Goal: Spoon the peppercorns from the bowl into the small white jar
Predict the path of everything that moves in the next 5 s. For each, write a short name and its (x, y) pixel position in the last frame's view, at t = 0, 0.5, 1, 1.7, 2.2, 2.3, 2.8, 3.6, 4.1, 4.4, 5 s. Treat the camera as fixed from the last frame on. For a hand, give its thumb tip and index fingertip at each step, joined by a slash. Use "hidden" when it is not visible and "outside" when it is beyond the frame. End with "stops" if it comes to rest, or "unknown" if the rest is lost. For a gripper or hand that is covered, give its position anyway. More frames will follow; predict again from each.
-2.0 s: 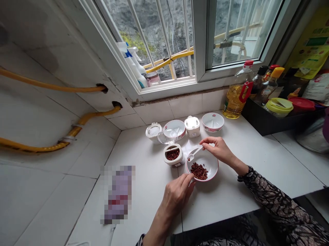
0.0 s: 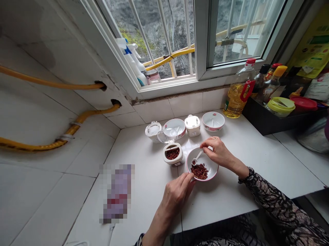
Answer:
small white plastic spoon: (198, 156) (198, 156) (198, 157) (181, 150) (201, 153) (199, 155) (197, 159) (195, 152) (179, 152) (200, 152) (197, 159)
right hand: (205, 147)/(199, 150) (204, 147)/(199, 150) (204, 147)/(199, 150) (194, 148)/(188, 150) (206, 145)/(202, 149) (205, 148)/(200, 151) (202, 149)/(197, 152) (201, 142)/(200, 145) (193, 150)/(186, 152) (207, 143)/(202, 147) (204, 150)/(199, 154)

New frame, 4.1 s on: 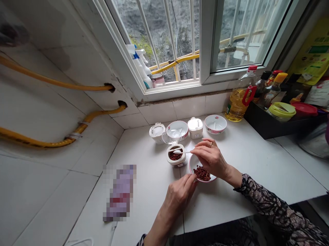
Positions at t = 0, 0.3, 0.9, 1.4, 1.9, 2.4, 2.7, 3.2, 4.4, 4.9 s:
small white plastic spoon: (183, 152) (203, 153) (200, 161) (202, 158) (185, 148) (202, 152) (205, 159) (202, 158) (196, 150) (200, 159)
right hand: (197, 152)/(189, 153) (210, 145)/(205, 149) (207, 152)/(202, 156) (209, 149)/(204, 152) (198, 147)/(193, 147) (211, 143)/(206, 146) (209, 151)/(204, 155) (209, 148)/(204, 151) (206, 143)/(200, 145) (205, 151)/(200, 154)

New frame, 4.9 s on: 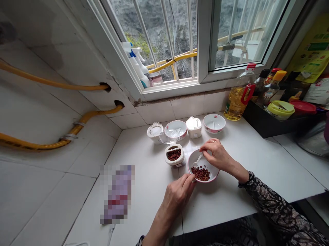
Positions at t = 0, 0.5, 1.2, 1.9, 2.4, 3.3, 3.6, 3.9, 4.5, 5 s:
small white plastic spoon: (198, 159) (200, 156) (182, 150) (201, 145) (202, 147) (204, 154) (206, 157) (202, 159) (200, 154) (184, 146)
right hand: (203, 151)/(199, 154) (205, 146)/(202, 149) (195, 148)/(188, 150) (211, 138)/(206, 137) (210, 138)/(205, 139) (208, 142)/(203, 144) (207, 147)/(202, 149) (204, 149)/(199, 151) (206, 143)/(202, 145) (195, 144)/(192, 144)

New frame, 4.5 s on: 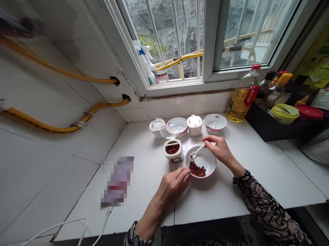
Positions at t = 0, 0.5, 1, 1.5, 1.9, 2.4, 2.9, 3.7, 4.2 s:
small white plastic spoon: (197, 151) (182, 141) (199, 150) (197, 154) (197, 155) (196, 156) (196, 154) (190, 142) (195, 157)
right hand: (205, 141)/(201, 142) (193, 140)/(190, 140) (206, 141)/(202, 143) (203, 144)/(198, 146) (203, 145)/(198, 146) (200, 147)/(195, 149) (203, 143)/(199, 146) (202, 138)/(198, 139) (201, 148)/(196, 151)

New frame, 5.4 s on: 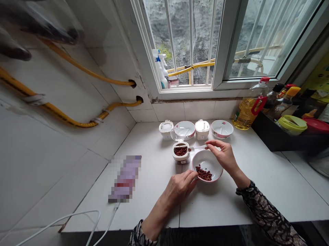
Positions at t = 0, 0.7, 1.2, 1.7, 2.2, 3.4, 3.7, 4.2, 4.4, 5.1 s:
small white plastic spoon: (197, 148) (207, 157) (202, 163) (203, 162) (203, 162) (203, 156) (191, 146) (207, 156) (204, 160) (204, 159)
right hand: (207, 144)/(204, 144) (212, 149)/(208, 151) (208, 153)/(203, 155) (208, 152)/(204, 155) (207, 153)/(203, 156) (210, 146)/(207, 148) (202, 145)/(197, 146) (212, 148)/(208, 150) (207, 153)/(203, 155) (211, 150)/(207, 151)

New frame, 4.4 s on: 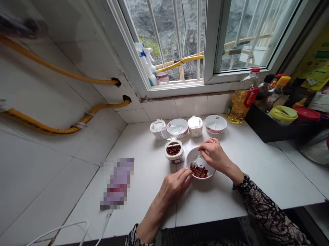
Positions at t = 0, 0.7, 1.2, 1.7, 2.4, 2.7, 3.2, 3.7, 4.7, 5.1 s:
small white plastic spoon: (199, 156) (198, 156) (187, 143) (191, 144) (197, 159) (198, 157) (197, 158) (197, 160) (199, 156) (191, 143)
right hand: (202, 149)/(197, 152) (205, 146)/(201, 148) (196, 139)/(194, 139) (202, 141)/(197, 142) (202, 149)/(198, 153) (203, 148)/(199, 150) (202, 149)/(198, 152) (201, 151)/(197, 155) (205, 146)/(201, 148) (199, 138)/(196, 138)

